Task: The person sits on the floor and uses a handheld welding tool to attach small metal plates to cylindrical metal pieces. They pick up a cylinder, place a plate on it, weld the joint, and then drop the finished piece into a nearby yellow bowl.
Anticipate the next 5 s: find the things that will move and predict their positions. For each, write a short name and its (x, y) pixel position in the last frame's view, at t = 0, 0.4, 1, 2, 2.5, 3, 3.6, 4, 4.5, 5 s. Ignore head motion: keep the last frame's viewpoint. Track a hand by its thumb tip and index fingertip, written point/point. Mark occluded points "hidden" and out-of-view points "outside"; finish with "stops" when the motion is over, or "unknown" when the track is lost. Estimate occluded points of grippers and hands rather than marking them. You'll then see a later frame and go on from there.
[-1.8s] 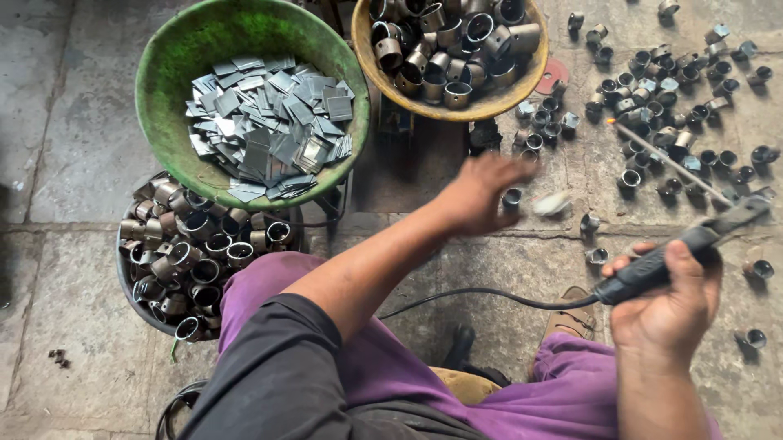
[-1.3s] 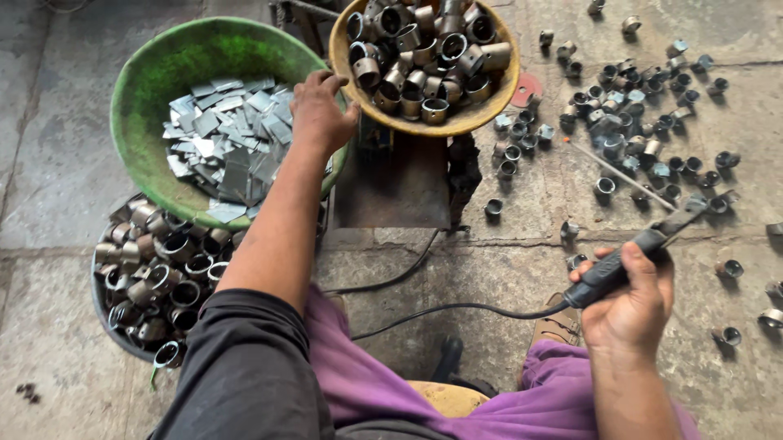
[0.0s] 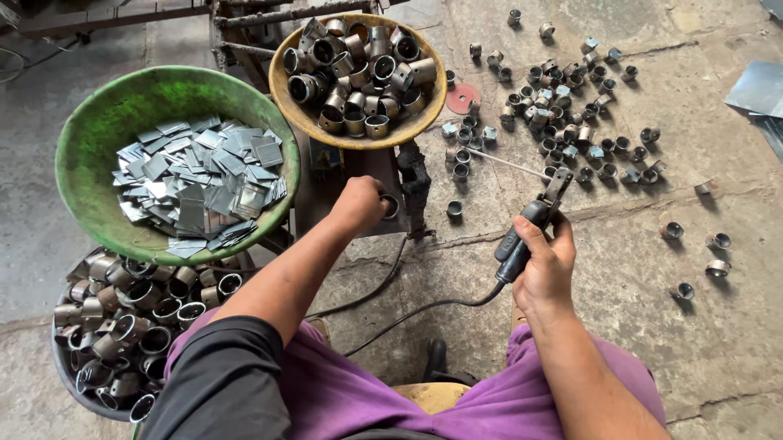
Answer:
welding electrode holder with rod: (531, 227) (527, 224) (518, 228) (511, 228) (507, 231) (507, 235) (502, 235) (491, 236) (487, 235) (480, 236)
small square metal plate: hidden hidden hidden hidden hidden hidden (356, 199) (385, 207) stops
left hand: (385, 201)/(384, 192) (319, 196)/(320, 176) (268, 178)/(266, 153) (262, 174)/(258, 151) (266, 168)/(257, 144) (265, 175)/(260, 150) (353, 221)/(345, 210) (388, 221)/(377, 198) (389, 220)/(381, 214) (387, 220)/(380, 208)
right hand: (521, 220)/(535, 208) (515, 218)/(530, 205) (502, 222)/(519, 209) (496, 228)/(513, 211) (493, 227)/(510, 213) (490, 231)/(507, 215) (481, 235)/(497, 221) (467, 241)/(489, 220) (463, 244)/(485, 220) (455, 249)/(480, 222)

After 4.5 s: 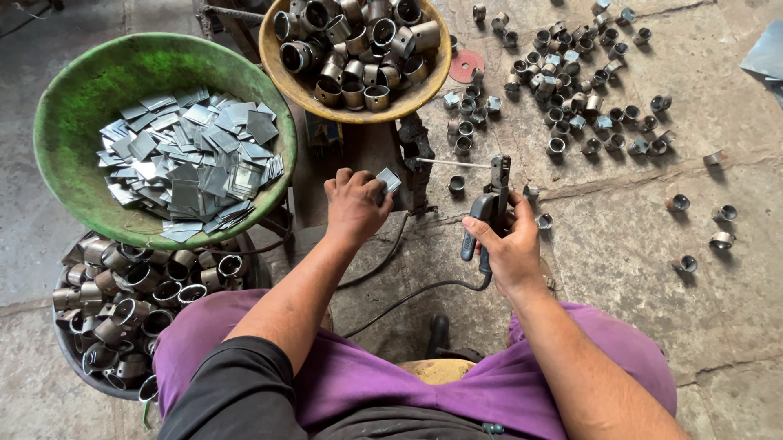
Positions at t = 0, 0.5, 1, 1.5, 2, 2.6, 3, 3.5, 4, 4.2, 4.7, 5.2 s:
welding electrode holder with rod: (492, 211) (485, 212) (473, 215) (459, 220) (450, 222) (446, 219) (454, 216) (441, 222) (426, 225) (425, 225) (438, 223) (481, 202)
left hand: (390, 197)/(382, 190) (389, 197)/(381, 185) (387, 195)/(380, 185) (388, 199)/(377, 187) (386, 201)/(377, 187) (382, 203)/(378, 187) (384, 204)/(374, 183) (358, 172)/(357, 151) (331, 152)/(328, 131) (331, 152)/(327, 131) (328, 151)/(325, 131) (392, 210)/(390, 149)
right hand: (467, 220)/(490, 196) (459, 226)/(485, 198) (444, 236)/(480, 201) (433, 246)/(466, 206) (426, 248)/(455, 206) (422, 247)/(452, 204) (426, 239)/(460, 201) (415, 250)/(447, 201) (404, 258)/(432, 206) (402, 259)/(433, 208) (410, 251)/(445, 201) (451, 219)/(491, 183)

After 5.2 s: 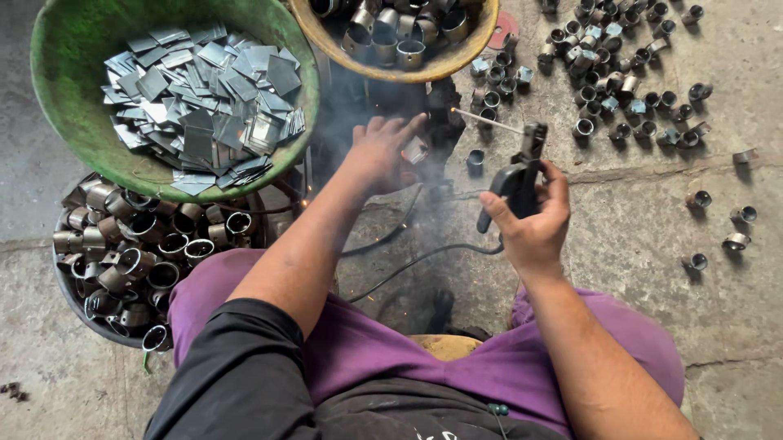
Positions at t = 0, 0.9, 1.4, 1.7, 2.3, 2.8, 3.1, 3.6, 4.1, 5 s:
welding electrode holder with rod: (517, 181) (603, 198) (623, 201) (615, 199) (609, 199) (578, 193) (554, 184) (549, 186) (545, 189) (532, 186)
short metal cylinder: hidden hidden hidden hidden outside (427, 121) (429, 137) (417, 149) stops
left hand: (417, 180)/(423, 115) (420, 159)/(411, 111) (456, 99)/(446, 68) (402, 13)/(390, 4) (364, 7)/outside (414, 150)/(403, 114) (427, 156)/(423, 123) (408, 148)/(404, 133) (336, 115)/(332, 98) (285, 119)/(284, 112)
right hand: (484, 196)/(531, 162) (588, 197)/(619, 175) (620, 195)/(641, 177) (613, 194)/(627, 181) (610, 192)/(616, 184) (569, 186)/(583, 172) (539, 179)/(558, 167) (530, 183)/(550, 168) (525, 183)/(547, 169) (512, 186)/(536, 167)

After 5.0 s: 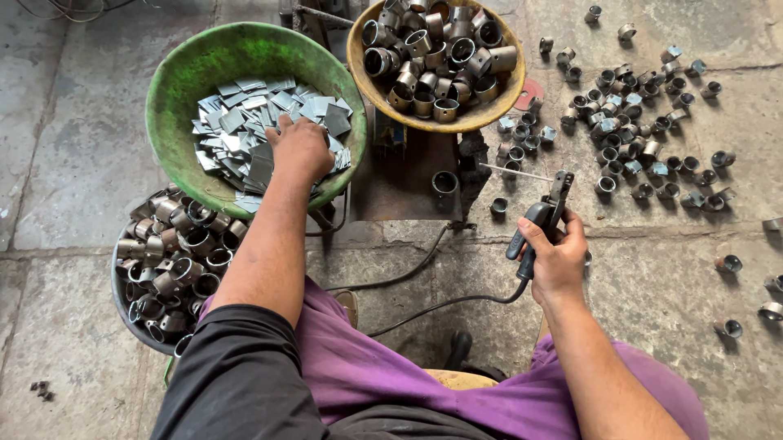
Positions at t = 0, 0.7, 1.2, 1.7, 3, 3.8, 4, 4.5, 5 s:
welding electrode holder with rod: (543, 224) (543, 223) (539, 223) (535, 222) (522, 222) (511, 225) (508, 225) (497, 223) (501, 227)
small square metal plate: hidden (375, 134) (438, 178) stops
left hand: (322, 154)/(321, 148) (366, 159)/(359, 126) (433, 193)/(428, 170) (434, 195)/(429, 163) (434, 194)/(425, 181) (434, 194)/(425, 178) (434, 193)/(425, 179) (426, 189)/(415, 175) (422, 197)/(420, 180)
right hand: (524, 222)/(548, 207) (522, 222)/(547, 205) (518, 223)/(544, 208) (513, 223)/(539, 206) (495, 232)/(530, 212) (483, 237)/(521, 214) (479, 240)/(518, 215) (469, 238)/(507, 208) (471, 240)/(509, 214)

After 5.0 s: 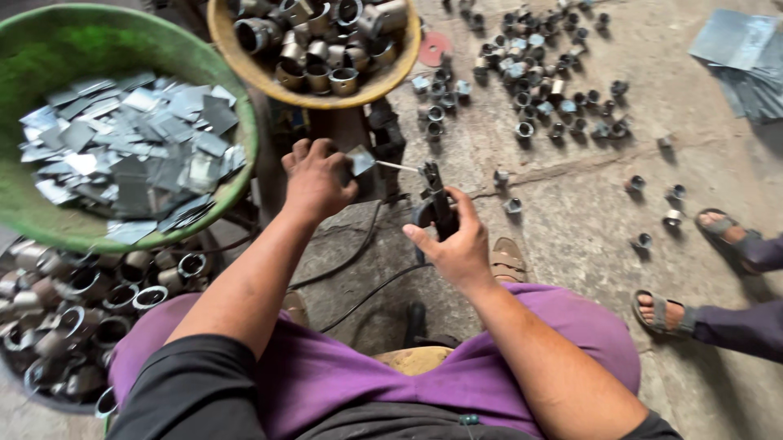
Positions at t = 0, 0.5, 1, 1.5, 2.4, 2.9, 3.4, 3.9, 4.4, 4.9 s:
welding electrode holder with rod: (436, 208) (425, 213) (422, 212) (423, 212) (423, 214) (419, 213) (416, 211) (420, 213) (419, 214) (441, 200)
right hand: (407, 228)/(441, 191) (398, 239)/(429, 199) (397, 238)/(428, 197) (397, 237)/(426, 197) (395, 238)/(426, 198) (392, 238)/(421, 197) (394, 241)/(425, 201) (395, 240)/(424, 201) (392, 236)/(421, 197) (412, 218)/(451, 185)

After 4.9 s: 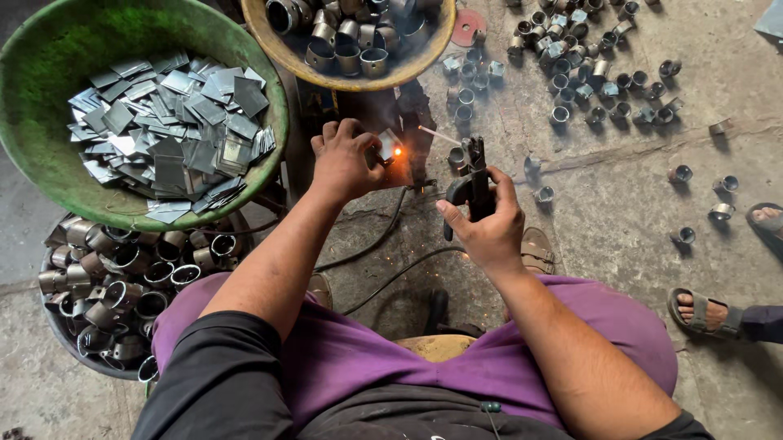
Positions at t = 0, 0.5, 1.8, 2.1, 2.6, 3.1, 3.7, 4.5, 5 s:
welding electrode holder with rod: (472, 186) (475, 183) (487, 183) (488, 177) (488, 178) (461, 191) (455, 190) stops
left hand: (377, 169)/(375, 149) (380, 166)/(372, 149) (371, 179)/(371, 129) (390, 175)/(372, 135) (388, 176)/(373, 136) (364, 139)/(348, 98) (358, 119)/(343, 90) (355, 121)/(338, 92) (346, 117)/(342, 85)
right hand: (441, 203)/(483, 171) (442, 201)/(483, 170) (456, 193)/(484, 168) (460, 193)/(491, 170) (459, 194)/(490, 173) (437, 207)/(464, 183) (431, 206)/(458, 181) (430, 207)/(452, 182) (431, 202)/(453, 177)

